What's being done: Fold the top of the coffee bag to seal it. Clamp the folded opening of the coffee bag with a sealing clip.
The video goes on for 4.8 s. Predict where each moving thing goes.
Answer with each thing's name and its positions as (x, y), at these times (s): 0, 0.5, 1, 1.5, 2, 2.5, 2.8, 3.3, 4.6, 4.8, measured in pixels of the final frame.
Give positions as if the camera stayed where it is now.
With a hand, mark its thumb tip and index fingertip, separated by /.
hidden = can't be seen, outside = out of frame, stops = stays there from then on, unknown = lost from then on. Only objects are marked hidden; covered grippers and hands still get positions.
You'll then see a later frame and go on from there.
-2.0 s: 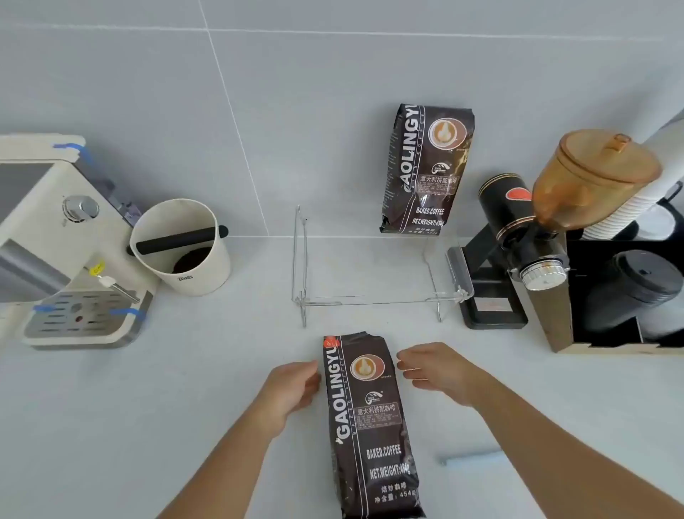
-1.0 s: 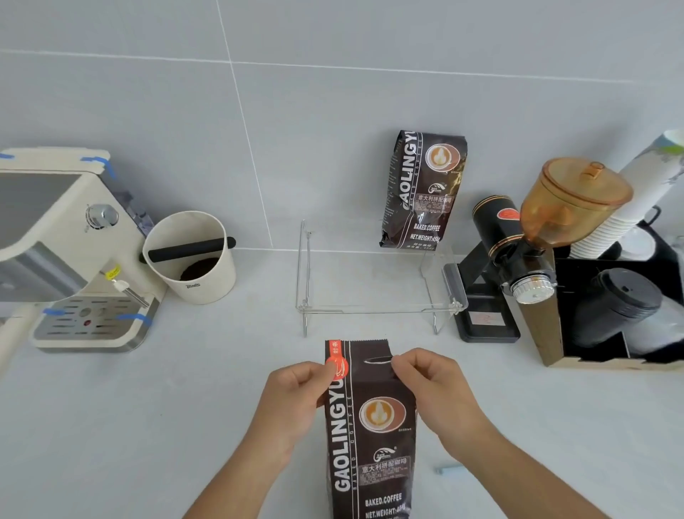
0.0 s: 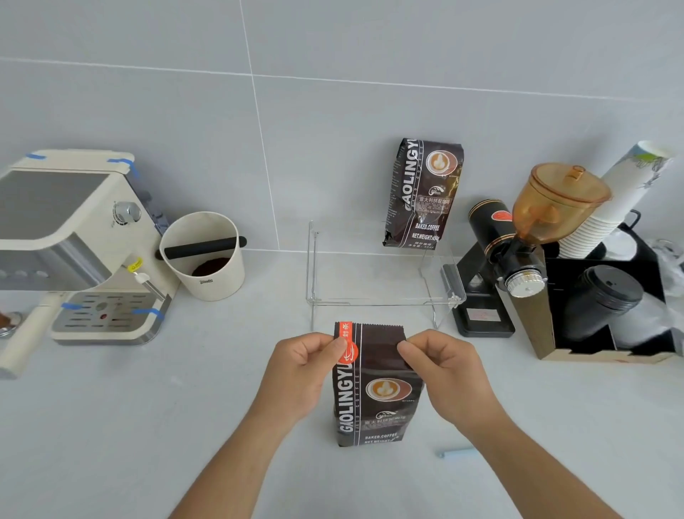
dark brown coffee bag: (375, 385) (377, 387) (377, 403) (380, 407) (378, 415) (380, 417) (384, 411) stops
light blue sealing clip: (458, 453) (458, 453) (458, 453) (458, 453) (458, 453) (458, 453) (458, 453) (458, 453) (434, 370) (394, 384)
left hand: (343, 340)/(355, 356) (353, 350)/(352, 308) (353, 355)/(356, 356) (357, 367)/(365, 351) (357, 384)/(365, 370) (354, 379)/(362, 380) (356, 376)/(363, 378) (349, 379)/(357, 377) (344, 387)/(353, 375) (346, 385)/(351, 373)
right hand: (400, 346)/(400, 361) (393, 351)/(389, 331) (392, 357)/(388, 359) (392, 359)/(388, 356) (392, 396)/(382, 379) (409, 379)/(397, 377) (421, 382)/(414, 374) (514, 423)/(507, 420) (474, 366)/(471, 370) (435, 369)/(433, 374)

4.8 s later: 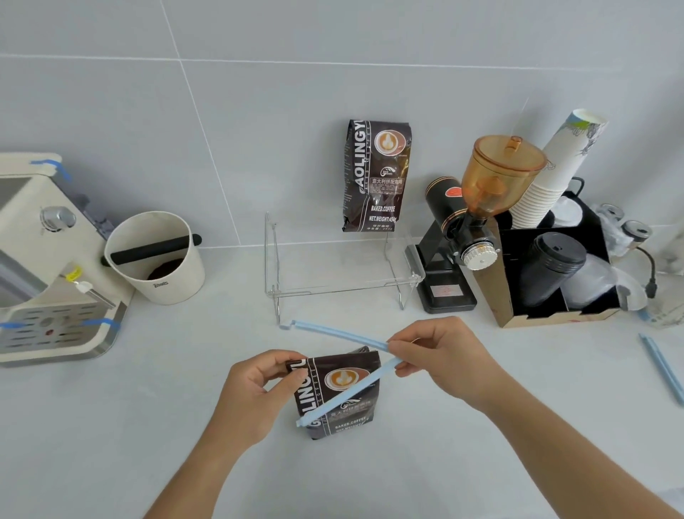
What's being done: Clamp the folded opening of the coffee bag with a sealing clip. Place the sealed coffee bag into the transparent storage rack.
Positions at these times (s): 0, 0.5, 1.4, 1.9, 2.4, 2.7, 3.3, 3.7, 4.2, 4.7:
light blue sealing clip: (351, 366) (334, 366) (328, 358) (326, 355) (325, 355) (324, 359) (327, 360) (327, 360) (327, 344) (325, 343)
left hand: (304, 373)/(308, 361) (302, 364)/(305, 356) (298, 365)/(307, 349) (299, 371)/(309, 350) (298, 377)/(302, 331) (297, 368)/(283, 359) (296, 369)/(271, 369) (294, 367)/(266, 372) (307, 395)/(302, 356) (313, 412)/(299, 368)
right hand: (391, 347)/(388, 352) (379, 341)/(369, 350) (376, 368)/(372, 350) (380, 372)/(374, 358) (377, 371)/(374, 357) (366, 367)/(371, 356) (369, 363)/(364, 351) (368, 364)/(361, 354) (368, 384)/(358, 360) (363, 392)/(356, 364)

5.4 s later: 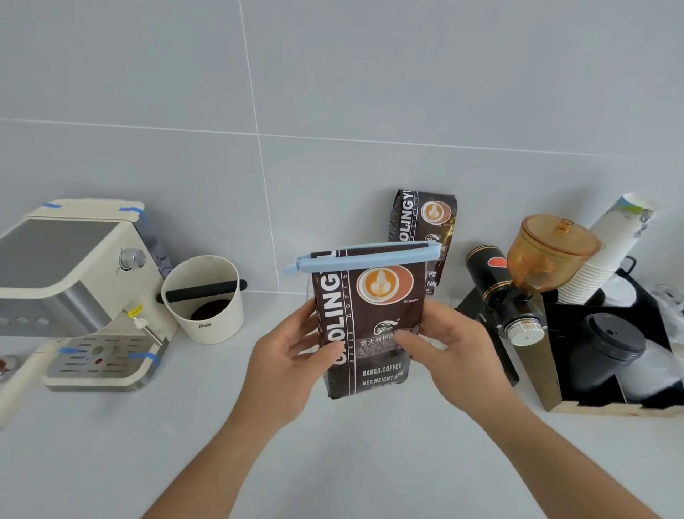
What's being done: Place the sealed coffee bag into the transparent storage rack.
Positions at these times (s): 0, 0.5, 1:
dark brown coffee bag: (369, 319) (356, 224) (347, 240)
light blue sealing clip: (366, 258) (354, 177) (346, 203)
left hand: (336, 349)/(325, 300) (329, 244)/(322, 206) (327, 253)/(322, 225)
right hand: (399, 335)/(393, 307) (379, 238)/(375, 215) (367, 251)/(363, 230)

